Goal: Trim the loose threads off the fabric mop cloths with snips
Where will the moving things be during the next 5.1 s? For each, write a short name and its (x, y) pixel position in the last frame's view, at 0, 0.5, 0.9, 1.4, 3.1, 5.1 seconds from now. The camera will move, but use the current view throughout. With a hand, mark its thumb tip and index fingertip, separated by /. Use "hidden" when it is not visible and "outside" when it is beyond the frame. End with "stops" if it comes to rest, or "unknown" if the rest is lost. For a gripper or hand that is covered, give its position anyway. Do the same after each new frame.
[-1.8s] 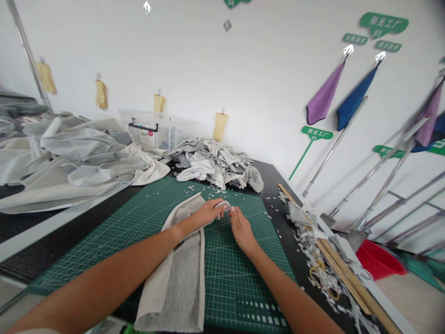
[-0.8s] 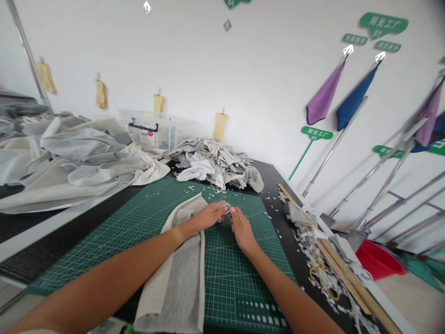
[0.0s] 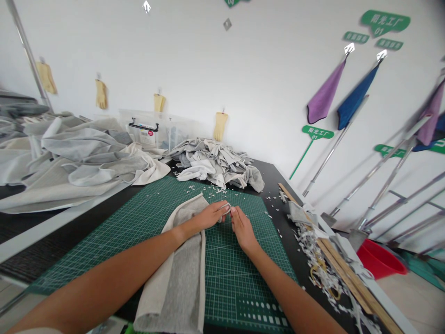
thread snips: (232, 212) (232, 212) (237, 212) (237, 214) (276, 202) (265, 189)
gray and cream mop cloth: (179, 264) (178, 264) (179, 263) (179, 263) (202, 158) hidden
left hand: (230, 206)/(227, 215) (230, 206)/(227, 216) (229, 208)/(227, 213) (229, 196)/(227, 197) (169, 78)/(164, 76) unknown
right hand: (234, 209)/(232, 219) (237, 207)/(233, 217) (230, 208)/(233, 214) (232, 213)/(232, 215) (266, 199)/(266, 204) (252, 195)/(252, 199)

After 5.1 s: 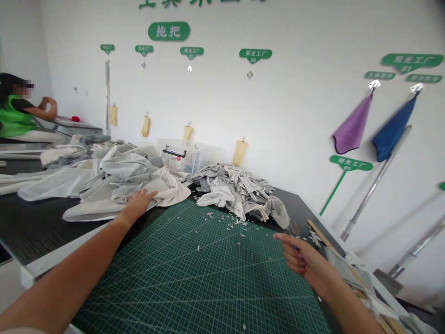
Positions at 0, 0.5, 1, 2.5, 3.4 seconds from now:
thread snips: (294, 230) (285, 238) (273, 252) (288, 251) (289, 256)
white mop cloth: (217, 197) (217, 197) (215, 194) (250, 257) (256, 285)
right hand: (279, 236)/(278, 240) (271, 244)/(270, 247) (262, 257)/(261, 262) (269, 243)/(267, 237) (268, 249)/(264, 242)

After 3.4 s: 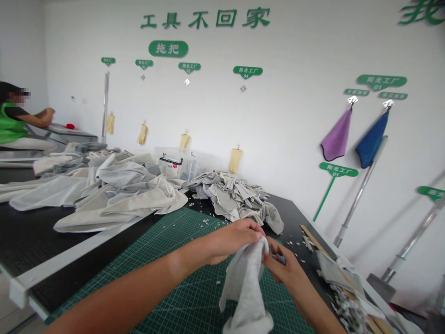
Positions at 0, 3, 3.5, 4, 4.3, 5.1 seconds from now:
thread snips: (278, 257) (306, 301) (306, 301) (309, 294) (287, 296) (215, 245)
white mop cloth: (247, 283) (247, 291) (248, 293) (251, 294) (243, 291) (259, 293)
left hand: (264, 237)/(265, 238) (155, 206)/(162, 201) (158, 206)/(159, 201) (203, 246)/(205, 232) (196, 251)/(201, 244) (207, 241)/(210, 241)
right hand: (259, 251)/(256, 245) (291, 302)/(297, 316) (292, 302)/(296, 312) (293, 295)/(301, 299) (279, 299)/(285, 302) (210, 243)/(213, 242)

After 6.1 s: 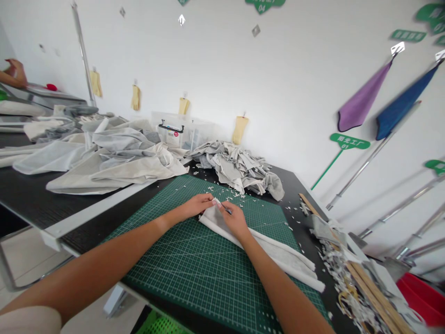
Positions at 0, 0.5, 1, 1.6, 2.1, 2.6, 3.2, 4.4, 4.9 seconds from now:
white mop cloth: (264, 248) (264, 248) (263, 247) (262, 246) (261, 246) (261, 245) (258, 245) (255, 243) (259, 243)

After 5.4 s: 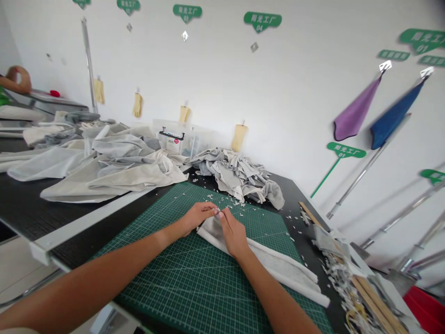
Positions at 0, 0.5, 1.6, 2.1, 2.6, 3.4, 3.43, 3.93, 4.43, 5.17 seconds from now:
thread snips: (222, 212) (221, 212) (221, 213) (221, 213) (221, 213) (225, 217) (225, 217) (227, 219) (264, 220) (272, 221)
white mop cloth: (264, 259) (264, 259) (262, 258) (261, 257) (261, 257) (261, 257) (261, 257) (262, 256) (240, 214) (276, 231)
left hand: (219, 211)/(220, 213) (218, 213)/(219, 214) (219, 213)/(220, 214) (218, 212)/(220, 213) (217, 212)/(219, 213) (218, 212)/(220, 213) (218, 212)/(220, 213) (218, 208)/(217, 210) (206, 175)/(207, 176) (252, 203)/(253, 204)
right hand: (223, 215)/(220, 220) (223, 215)/(221, 221) (222, 215)/(221, 221) (222, 215)/(221, 221) (221, 216)/(221, 221) (225, 213)/(222, 222) (226, 212)/(223, 222) (222, 219)/(222, 221) (261, 220)/(262, 222) unknown

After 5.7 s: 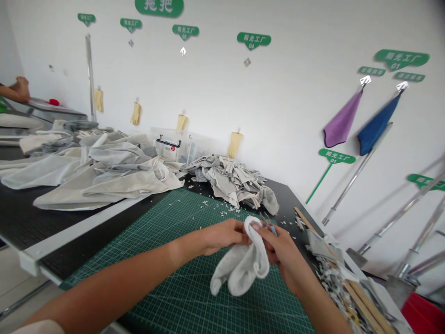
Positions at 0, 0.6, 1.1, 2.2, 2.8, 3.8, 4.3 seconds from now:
thread snips: (270, 226) (286, 231) (277, 225) (267, 197) (251, 192) (254, 191) (253, 216)
white mop cloth: (245, 262) (158, 177) (151, 183) hidden (155, 184) stops
light gray mop cloth: hidden hidden hidden (225, 181) (231, 184) (231, 157) (237, 190)
left hand: (254, 241)/(254, 239) (162, 175)/(163, 175) (154, 188)/(155, 185) unknown
right hand: (256, 226)/(265, 238) (275, 233)/(270, 236) (266, 228)/(262, 231) (262, 198)/(263, 201) (245, 191)/(245, 194) (247, 190)/(247, 193) (250, 205)/(251, 219)

